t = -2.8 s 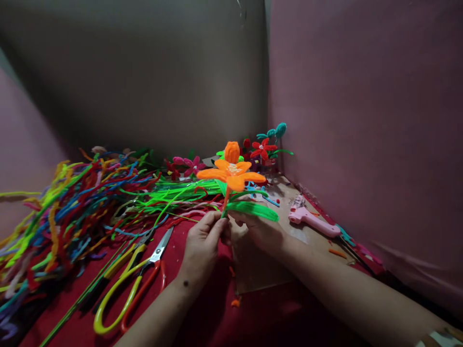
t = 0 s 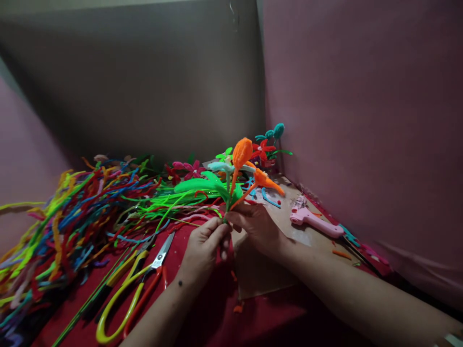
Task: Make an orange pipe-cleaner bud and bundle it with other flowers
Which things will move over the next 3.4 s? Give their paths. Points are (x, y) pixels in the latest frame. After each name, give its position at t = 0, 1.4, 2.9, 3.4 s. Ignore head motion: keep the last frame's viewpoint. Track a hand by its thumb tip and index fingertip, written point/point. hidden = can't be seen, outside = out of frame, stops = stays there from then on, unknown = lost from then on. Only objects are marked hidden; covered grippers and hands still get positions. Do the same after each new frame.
right hand: (227, 215)/(227, 223) (226, 221)/(222, 228) (224, 217)/(226, 230) (223, 219)/(227, 235)

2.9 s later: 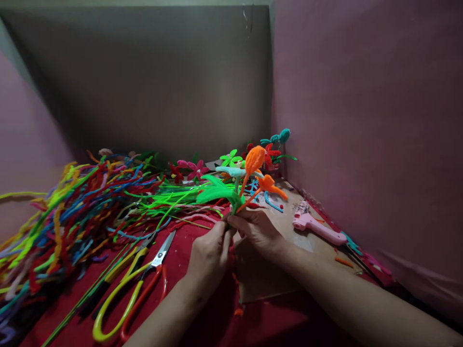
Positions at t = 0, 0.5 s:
left hand: (233, 233)/(235, 233) (229, 222)/(234, 238)

